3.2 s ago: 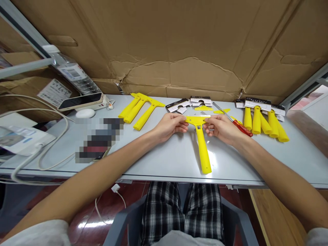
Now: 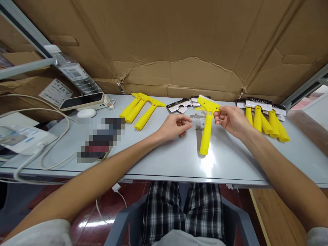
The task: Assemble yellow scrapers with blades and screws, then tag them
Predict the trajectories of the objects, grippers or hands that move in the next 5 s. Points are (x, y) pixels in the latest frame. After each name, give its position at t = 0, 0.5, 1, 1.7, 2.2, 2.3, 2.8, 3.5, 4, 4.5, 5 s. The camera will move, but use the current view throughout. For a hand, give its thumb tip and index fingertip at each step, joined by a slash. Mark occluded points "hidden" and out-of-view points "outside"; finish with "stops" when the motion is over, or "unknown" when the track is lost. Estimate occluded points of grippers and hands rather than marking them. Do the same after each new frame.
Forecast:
yellow scraper with blade: (208, 123) (210, 128) (208, 131) (207, 133) (207, 132) (206, 133) (202, 137) (200, 140) stops
left hand: (192, 126)/(193, 125) (192, 133)/(198, 130) (190, 129)/(194, 127) (190, 130)/(192, 132) (188, 125)/(189, 128) (188, 123)/(188, 126) (188, 113)/(187, 117) (190, 115)/(189, 118) (191, 116)/(190, 118) (192, 118)/(190, 119) (187, 117)/(187, 113)
right hand: (217, 110)/(217, 112) (216, 112)/(217, 113) (214, 113)/(214, 115) (211, 116)/(212, 117) (211, 116)/(211, 117) (210, 116)/(210, 117) (207, 119)/(206, 120) (204, 121)/(204, 123) stops

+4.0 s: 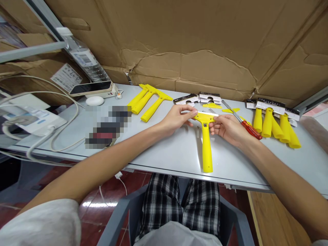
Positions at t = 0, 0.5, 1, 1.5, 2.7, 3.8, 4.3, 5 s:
yellow scraper with blade: (206, 139) (206, 139) (206, 139) (207, 139) (206, 139) (204, 138) (205, 138) (192, 136)
left hand: (200, 112)/(198, 115) (200, 115)/(198, 115) (195, 113)/(195, 109) (195, 114)/(192, 107) (195, 113)/(195, 110) (198, 116)/(199, 120) (197, 116)/(200, 119) (195, 113)/(197, 108)
right hand: (212, 120)/(212, 122) (212, 120)/(212, 123) (212, 120)/(211, 122) (213, 119)/(211, 122) (213, 118)/(211, 123) (211, 118)/(209, 122) (211, 118)/(209, 123) (209, 126)/(209, 129)

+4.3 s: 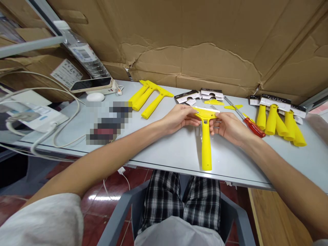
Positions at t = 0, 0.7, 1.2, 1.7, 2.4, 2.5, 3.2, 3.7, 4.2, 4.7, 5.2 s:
yellow scraper with blade: (206, 135) (193, 133) (194, 118) (198, 118) (183, 120) (186, 121) (188, 123) stops
left hand: (198, 112)/(201, 116) (197, 110)/(199, 104) (196, 121)/(204, 104) (194, 123)/(198, 109) (195, 118)/(191, 118) (198, 120)/(193, 120) (199, 121)/(195, 120) stops
right hand: (213, 115)/(210, 120) (210, 123)/(210, 126) (207, 124)/(205, 127) (204, 125)/(203, 127) (211, 113)/(209, 113) (212, 112)/(211, 111) (217, 111)/(212, 114) (217, 112)/(212, 112) (217, 112)/(213, 114) (216, 113)/(212, 111) (218, 118)/(212, 115)

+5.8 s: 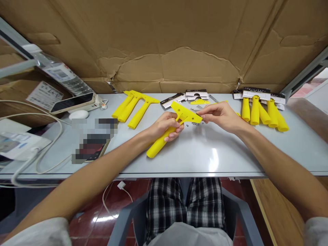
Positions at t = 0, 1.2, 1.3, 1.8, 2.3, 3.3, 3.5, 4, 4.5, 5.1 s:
left hand: (181, 126)/(176, 126) (182, 126)/(179, 126) (182, 126)/(179, 126) (181, 125)/(179, 126) (181, 125)/(179, 126) (180, 121)/(173, 120) (181, 123)/(175, 121) (182, 123)/(178, 123) (181, 123)/(176, 122) (181, 123)/(176, 122)
right hand: (200, 117)/(195, 114) (199, 115)/(195, 113) (199, 115)/(195, 112) (200, 112)/(196, 107) (204, 103)/(200, 105) (202, 120)/(200, 120) stops

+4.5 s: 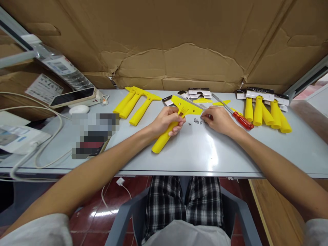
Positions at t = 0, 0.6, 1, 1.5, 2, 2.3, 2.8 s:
small metal screw: hidden (202, 118) (203, 109) (196, 114) stops
left hand: (184, 121)/(179, 120) (184, 121)/(179, 120) (185, 122)/(181, 122) (188, 123)/(184, 123) (188, 125)/(182, 125) (189, 125)/(182, 125) (189, 125)/(184, 127)
right hand: (204, 118)/(202, 118) (205, 118)/(202, 119) (204, 108)/(202, 106) (197, 115)/(196, 115) (198, 116)/(197, 115) stops

